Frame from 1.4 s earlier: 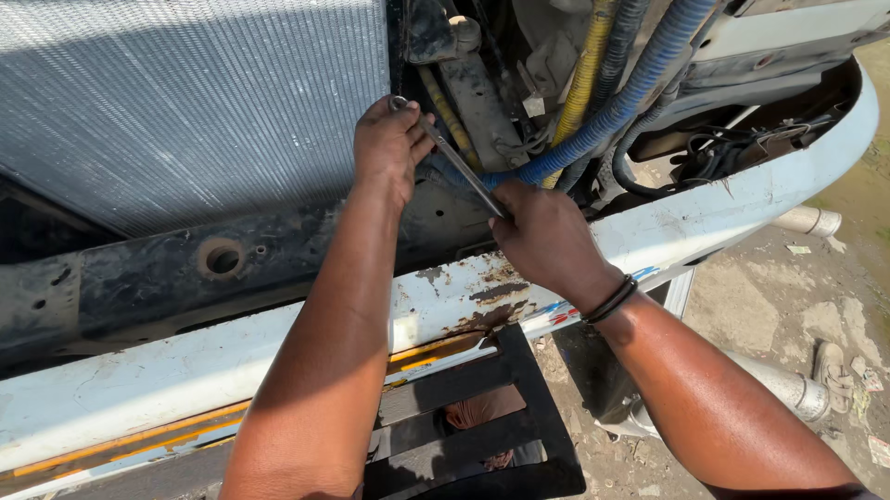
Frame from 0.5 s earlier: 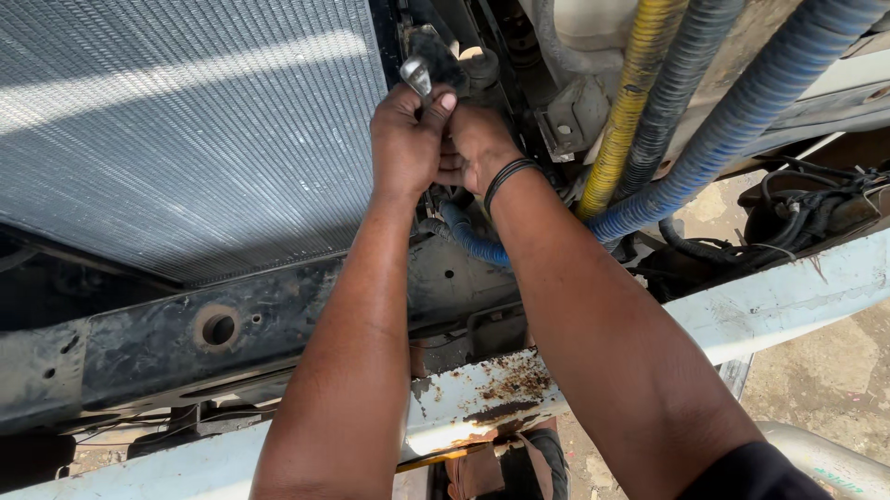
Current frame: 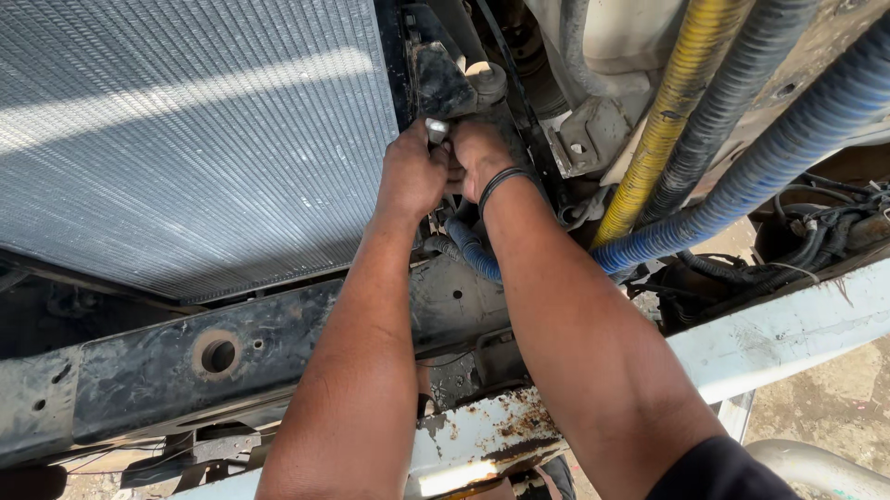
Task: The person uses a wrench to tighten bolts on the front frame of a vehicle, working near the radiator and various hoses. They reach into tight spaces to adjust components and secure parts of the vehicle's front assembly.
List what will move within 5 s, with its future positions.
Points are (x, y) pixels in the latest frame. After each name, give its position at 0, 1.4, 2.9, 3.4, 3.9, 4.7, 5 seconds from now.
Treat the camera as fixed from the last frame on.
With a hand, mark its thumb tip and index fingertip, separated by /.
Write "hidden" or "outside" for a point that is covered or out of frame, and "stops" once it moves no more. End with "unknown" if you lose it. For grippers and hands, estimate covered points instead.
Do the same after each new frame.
silver metal wrench: (437, 133) (459, 201) (446, 147) (448, 166) (455, 175) (466, 189) (463, 215)
left hand: (441, 147)/(438, 130) (438, 199)/(445, 195) (449, 154)/(445, 146) (450, 169)/(441, 172) (445, 179)/(442, 176) (441, 201)/(443, 197) (445, 211)/(443, 216)
right hand: (449, 125)/(435, 134) (419, 66)/(438, 64) (440, 79)/(449, 51) (432, 82)/(449, 50) (431, 84)/(450, 49) stops

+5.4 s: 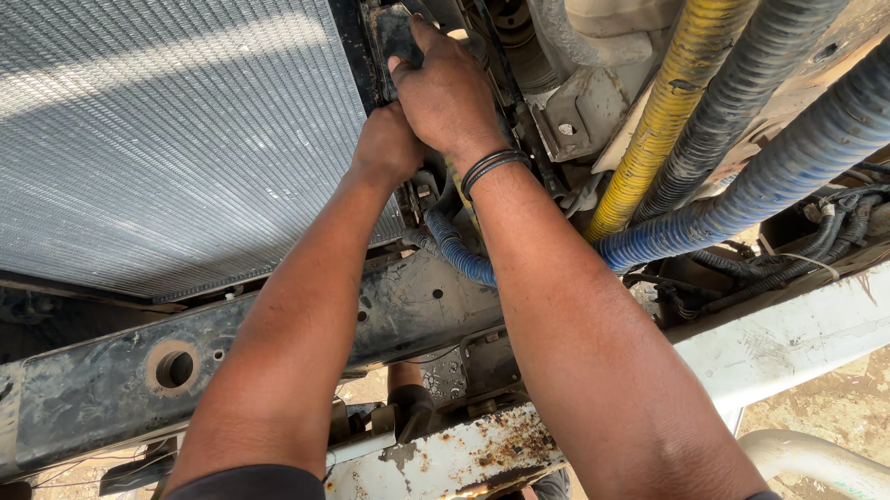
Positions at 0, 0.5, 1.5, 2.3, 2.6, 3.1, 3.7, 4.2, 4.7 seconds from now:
silver metal wrench: hidden hidden (441, 206) (430, 165) (426, 149) (451, 203) (429, 162) (454, 195) (451, 205)
left hand: (419, 135)/(421, 131) (420, 156)/(411, 159) (422, 203)/(415, 209) (415, 143)/(406, 142) (421, 166)/(413, 164) (432, 197)/(426, 204) (411, 184)/(406, 174) (433, 189)/(427, 192) (426, 199)/(422, 200)
right hand: (394, 61)/(420, 16) (393, 62)/(423, 17) (391, 63)/(424, 19) (389, 62)/(423, 13) (390, 63)/(413, 17) (393, 71)/(412, 32) (388, 65)/(421, 14) stops

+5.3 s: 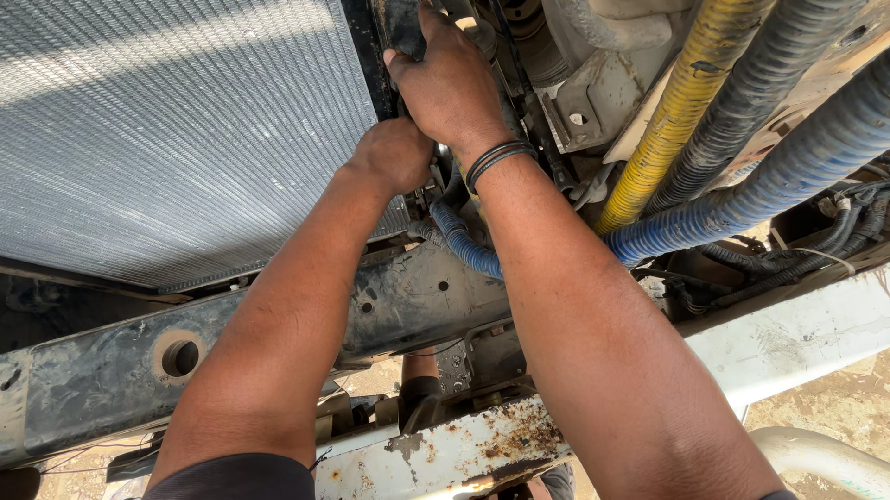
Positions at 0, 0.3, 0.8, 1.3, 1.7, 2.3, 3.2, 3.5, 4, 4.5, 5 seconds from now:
left hand: (413, 174)/(408, 170) (436, 125)/(431, 131) (434, 120)/(436, 125) (421, 137)/(424, 128) (425, 166)/(428, 160) (426, 191)/(426, 188) (430, 143)/(428, 130) (431, 140)/(431, 122) (426, 148)/(419, 149) (431, 153)/(427, 150) (433, 191)/(434, 191)

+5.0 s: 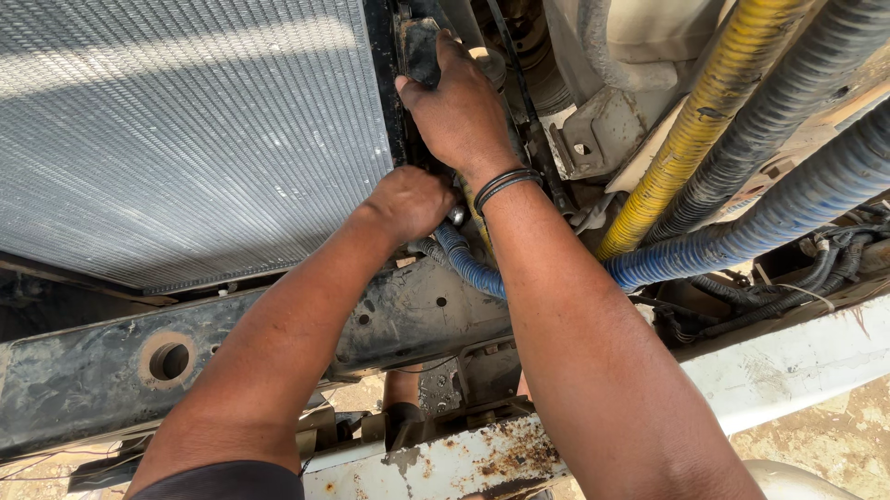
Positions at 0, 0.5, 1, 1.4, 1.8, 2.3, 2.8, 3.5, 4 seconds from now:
silver metal wrench: (455, 212) (429, 177) (455, 217) (453, 212) hidden hidden hidden (446, 217) hidden
left hand: (433, 208)/(434, 208) (409, 193)/(415, 177) (436, 210)/(431, 210) (427, 223)/(443, 198) (446, 141)/(438, 147) (426, 164)/(428, 161) (429, 167)/(427, 165) (424, 208)/(427, 206) (431, 167)/(429, 164)

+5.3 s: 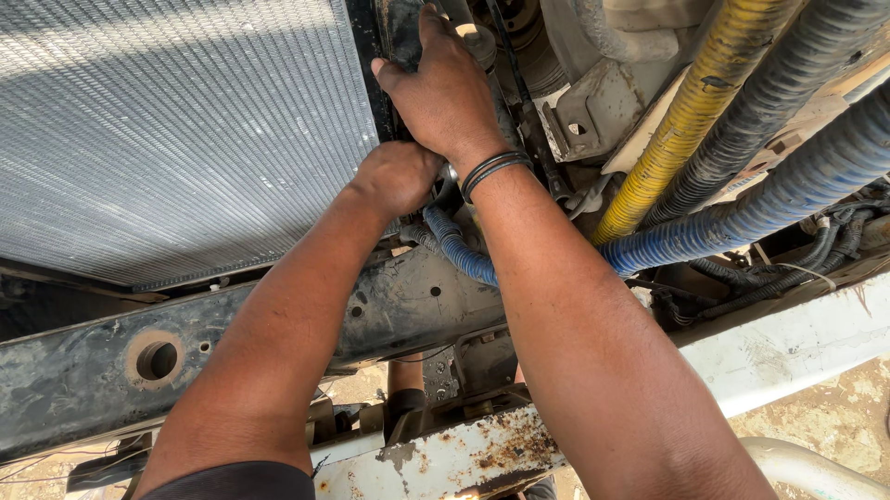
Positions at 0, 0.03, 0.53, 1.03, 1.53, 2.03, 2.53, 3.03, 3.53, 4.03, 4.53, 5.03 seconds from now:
silver metal wrench: (448, 172) (449, 177) (430, 206) (440, 194) (435, 188) (439, 188) (444, 189) (449, 189) (440, 204) (428, 159) hidden hidden
left hand: (418, 178)/(423, 173) (418, 178)/(425, 174) (412, 203)/(424, 191) (420, 201)/(432, 180) (414, 204)/(421, 183) (442, 122)/(425, 125) (435, 129)/(436, 129) (418, 185)/(417, 189) (429, 187)/(426, 188) (415, 166)/(420, 155) (435, 126)/(425, 125) (414, 158)/(415, 153)

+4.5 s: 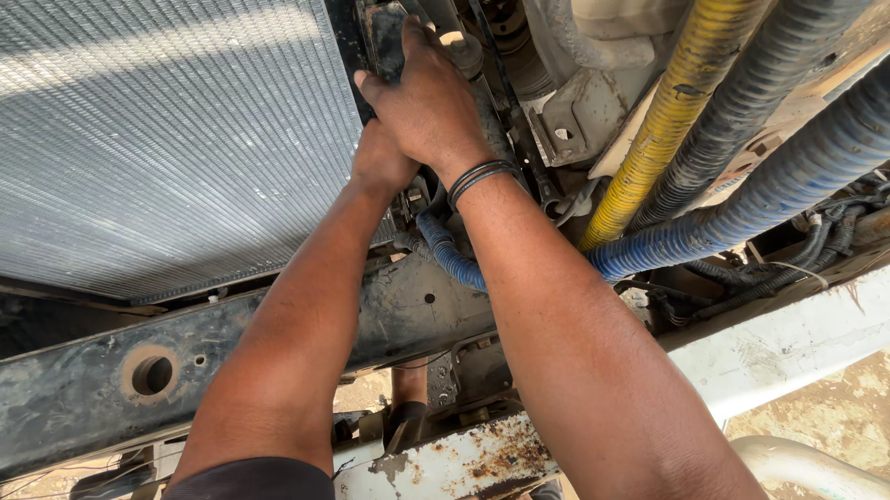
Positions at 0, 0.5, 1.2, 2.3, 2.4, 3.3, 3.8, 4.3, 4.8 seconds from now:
silver metal wrench: hidden hidden (431, 211) (424, 180) (431, 172) hidden hidden hidden (413, 170)
left hand: (427, 132)/(417, 132) (407, 164)/(408, 160) (408, 201)/(420, 197) (411, 194)/(417, 173) (418, 183)/(413, 174) (439, 122)/(433, 115) (416, 153)/(422, 146) (418, 183)/(415, 175) (392, 177)/(396, 179)
right hand: (362, 79)/(420, 14) (365, 79)/(418, 14) (368, 78)/(422, 12) (368, 80)/(420, 11) (369, 79)/(422, 13) (364, 80)/(420, 20) (364, 82)/(422, 16) (427, 135)/(440, 121) (453, 184)/(453, 196)

